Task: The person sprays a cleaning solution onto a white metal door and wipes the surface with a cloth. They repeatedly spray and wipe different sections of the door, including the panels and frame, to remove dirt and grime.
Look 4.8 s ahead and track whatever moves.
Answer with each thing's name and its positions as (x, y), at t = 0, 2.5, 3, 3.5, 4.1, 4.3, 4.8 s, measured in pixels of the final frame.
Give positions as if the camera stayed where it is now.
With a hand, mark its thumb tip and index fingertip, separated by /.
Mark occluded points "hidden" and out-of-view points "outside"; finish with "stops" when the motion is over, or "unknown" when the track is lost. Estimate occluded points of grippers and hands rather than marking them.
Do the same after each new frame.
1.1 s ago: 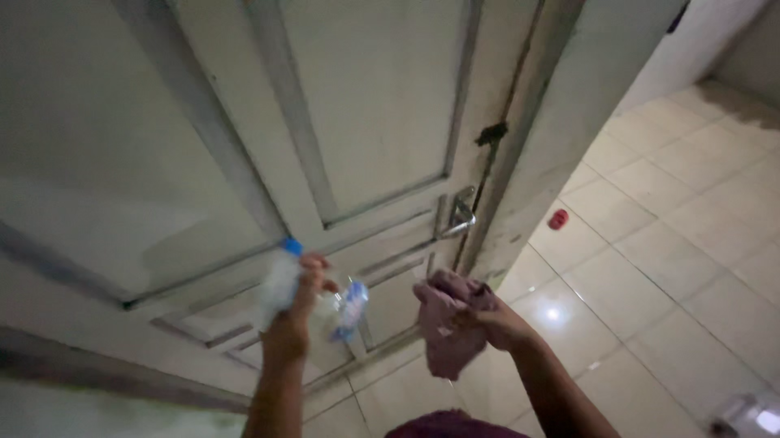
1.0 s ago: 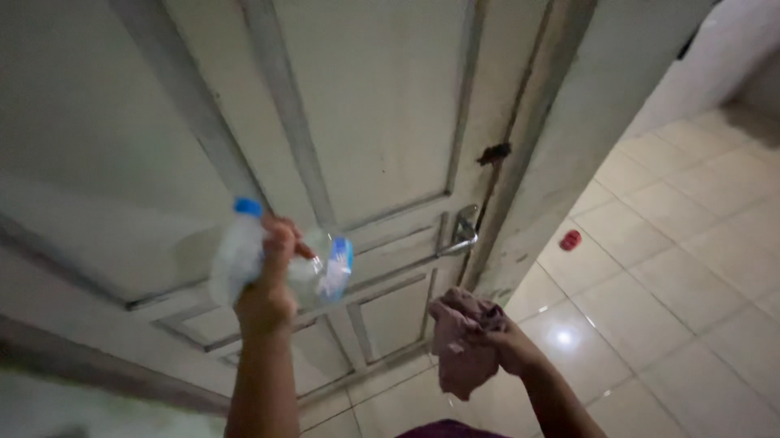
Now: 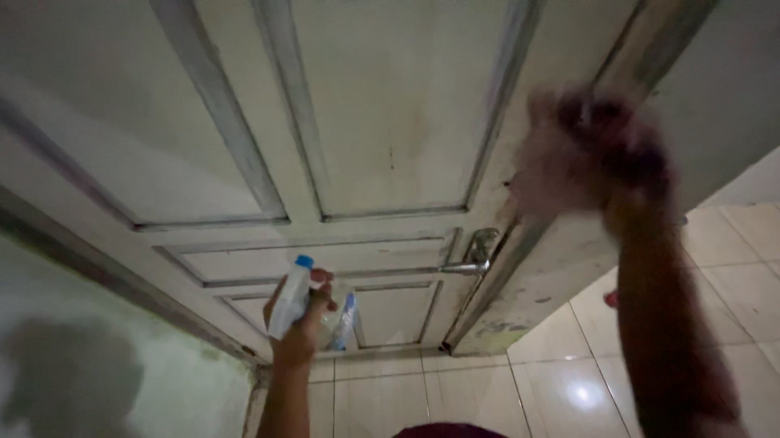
clear spray bottle with blue nozzle: (314, 307) (309, 340) (308, 378) (288, 375) (264, 384) (269, 381) (274, 376)
pinkish-purple cloth: (583, 152) (429, 51) hidden hidden (408, 251) (406, 269) (425, 313)
left hand: (325, 291)/(320, 280) (321, 322)/(318, 314) (319, 356)/(314, 346) (299, 358)/(295, 350) (275, 367)/(271, 360) stops
right hand: (588, 162)/(598, 128) (368, 106)/(370, 82) unknown

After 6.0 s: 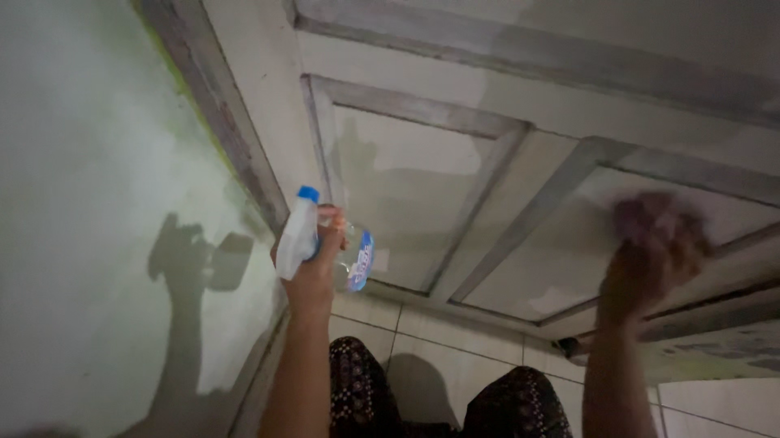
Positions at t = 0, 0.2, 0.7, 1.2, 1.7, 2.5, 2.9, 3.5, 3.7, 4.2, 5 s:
clear spray bottle with blue nozzle: (324, 243) (341, 244) (397, 205) (484, 176) (646, 180) (532, 161) (389, 146) (259, 156) (244, 161) (234, 172) (265, 207)
pinkish-purple cloth: (658, 225) (640, 239) (630, 238) (633, 243) (636, 236) (642, 238) (634, 239) (616, 231) stops
left hand: (338, 227)/(331, 216) (366, 227)/(355, 218) (437, 186)/(425, 182) (538, 169)/(521, 161) (721, 181)/(690, 180) (586, 151)/(570, 150) (429, 125)/(419, 117) (281, 115)/(257, 85) (262, 120)/(236, 90) (249, 134)/(228, 112) (286, 173)/(275, 172)
right hand: (626, 231)/(635, 227) (611, 251)/(619, 244) (604, 253)/(611, 246) (603, 255)/(612, 247) (604, 247)/(616, 240) (611, 250)/(622, 240) (605, 249)/(613, 241) (591, 244)/(597, 239) (589, 246)/(596, 242) (591, 249)/(595, 240) (587, 244)/(594, 239)

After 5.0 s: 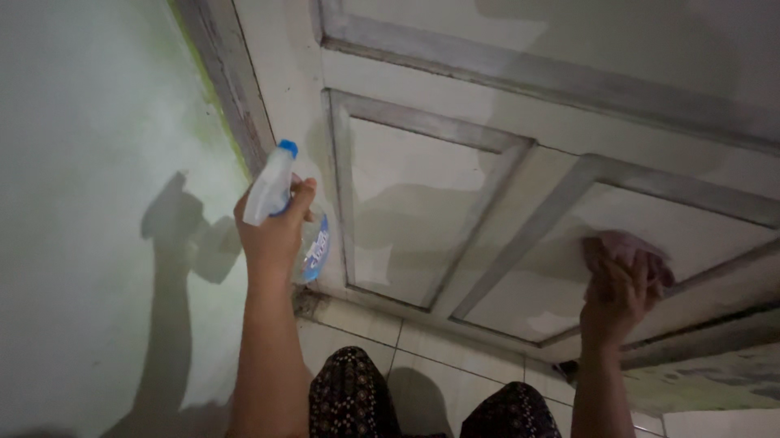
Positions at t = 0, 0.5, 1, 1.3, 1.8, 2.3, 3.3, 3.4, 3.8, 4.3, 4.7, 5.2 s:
clear spray bottle with blue nozzle: (288, 214) (310, 231) (399, 236) (439, 239) (507, 241) (563, 248) (648, 263) (639, 260) (567, 247) (523, 232) (516, 229) (516, 231)
pinkish-purple cloth: (628, 259) (630, 257) (637, 257) (639, 261) (639, 261) (635, 267) (608, 290) (600, 294) outside (705, 208) (739, 210) (703, 208)
left hand: (309, 183)/(299, 182) (333, 207)/(326, 206) (430, 221)/(422, 222) (471, 228)/(465, 225) (543, 238)/(530, 235) (605, 250)/(586, 244) (699, 269)/(682, 259) (689, 267)/(675, 257) (602, 245)/(599, 231) (544, 231)/(549, 200) (533, 230)/(537, 191) (532, 234)/(538, 192)
right hand: (600, 269)/(608, 264) (607, 267)/(613, 259) (610, 268)/(616, 261) (611, 269)/(619, 263) (609, 274)/(620, 266) (604, 276)/(617, 267) (572, 300)/(580, 288) (578, 309)/(586, 295) outside (645, 205)/(667, 197) (672, 211)/(699, 205) (654, 206)/(670, 198)

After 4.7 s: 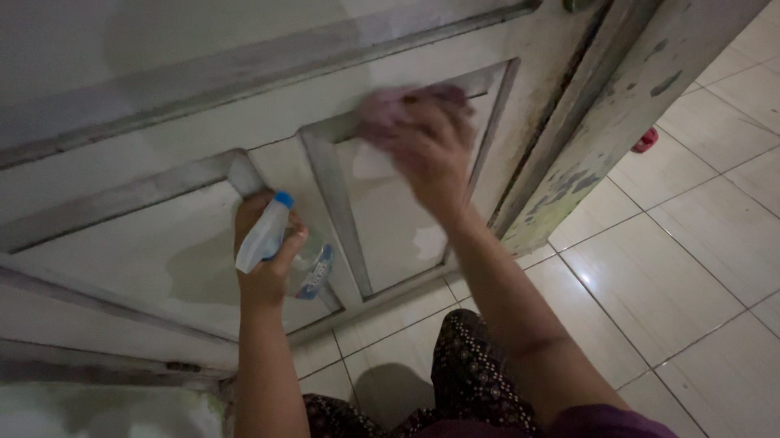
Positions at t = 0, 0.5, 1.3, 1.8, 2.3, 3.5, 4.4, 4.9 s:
clear spray bottle with blue nozzle: (284, 246) (289, 245) (283, 249) (290, 244) (282, 249) (275, 254) (284, 275) (226, 309)
pinkish-purple cloth: (414, 116) (390, 131) (418, 113) (319, 78) (501, 27) (499, 32) (329, 76) (147, 128)
left hand: (300, 235)/(274, 201) (304, 237)/(279, 200) (298, 236)/(274, 200) (303, 231)/(280, 196) (293, 240)/(268, 203) (288, 245)/(268, 214) (295, 268)/(276, 227) (239, 298)/(192, 253)
right hand: (381, 144)/(386, 131) (363, 151)/(361, 141) (390, 139)/(393, 123) (283, 127)/(253, 92) (488, 68)/(478, 25) (456, 46)/(458, 23) (275, 122)/(259, 92) (121, 189)/(39, 158)

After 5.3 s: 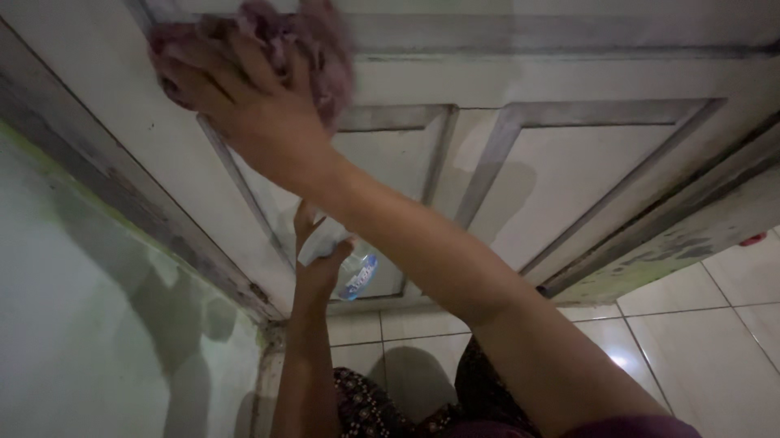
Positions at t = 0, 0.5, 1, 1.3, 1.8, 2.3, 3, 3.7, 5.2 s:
clear spray bottle with blue nozzle: (341, 255) (321, 247) (318, 246) (319, 247) (323, 244) (316, 245) (308, 250) (369, 231) (369, 222)
pinkish-purple cloth: (253, 63) (333, 68) (525, 72) (428, 73) (285, 72) (292, 67) (698, 79) (631, 70) (746, 53)
left hand: (350, 248)/(323, 199) (335, 237)/(304, 196) (332, 238)/(308, 198) (333, 239)/(306, 197) (336, 237)/(305, 194) (326, 236)/(300, 198) (318, 235)/(292, 198) (377, 221)/(363, 173) (376, 217)/(363, 172)
right hand: (213, 102)/(174, 63) (304, 126)/(275, 94) (462, 105)/(457, 74) (374, 120)/(353, 81) (246, 121)/(199, 86) (264, 116)/(224, 85) (663, 107)/(657, 73) (576, 102)/(586, 68) (702, 59)/(729, 41)

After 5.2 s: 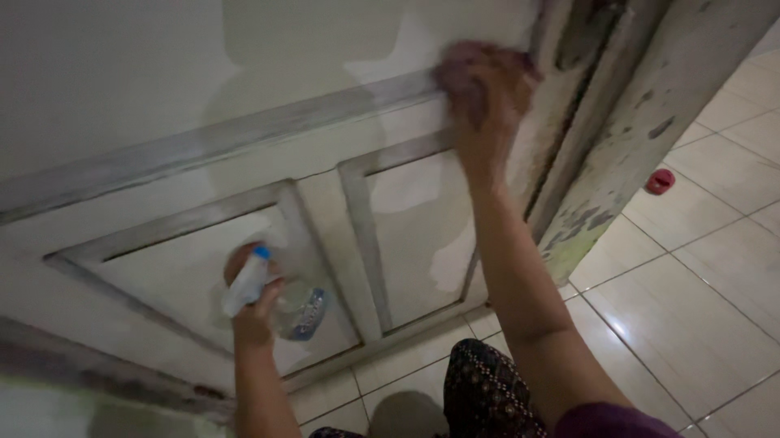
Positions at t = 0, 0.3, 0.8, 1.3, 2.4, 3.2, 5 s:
clear spray bottle with blue nozzle: (274, 294) (286, 299) (292, 296) (287, 293) (275, 300) (273, 300) (273, 306)
pinkish-purple cloth: (485, 78) (461, 94) (273, 111) (189, 112) (410, 64) outside hidden
left hand: (280, 287)/(255, 251) (291, 289)/(265, 255) (304, 287)/(276, 249) (300, 285)/(273, 244) (289, 288)/(261, 252) (283, 288)/(257, 250) (284, 295)/(258, 257)
right hand: (463, 89)/(468, 74) (430, 102)/(434, 90) (233, 165)/(214, 151) (185, 170)/(148, 169) (348, 98)/(347, 92) outside unknown

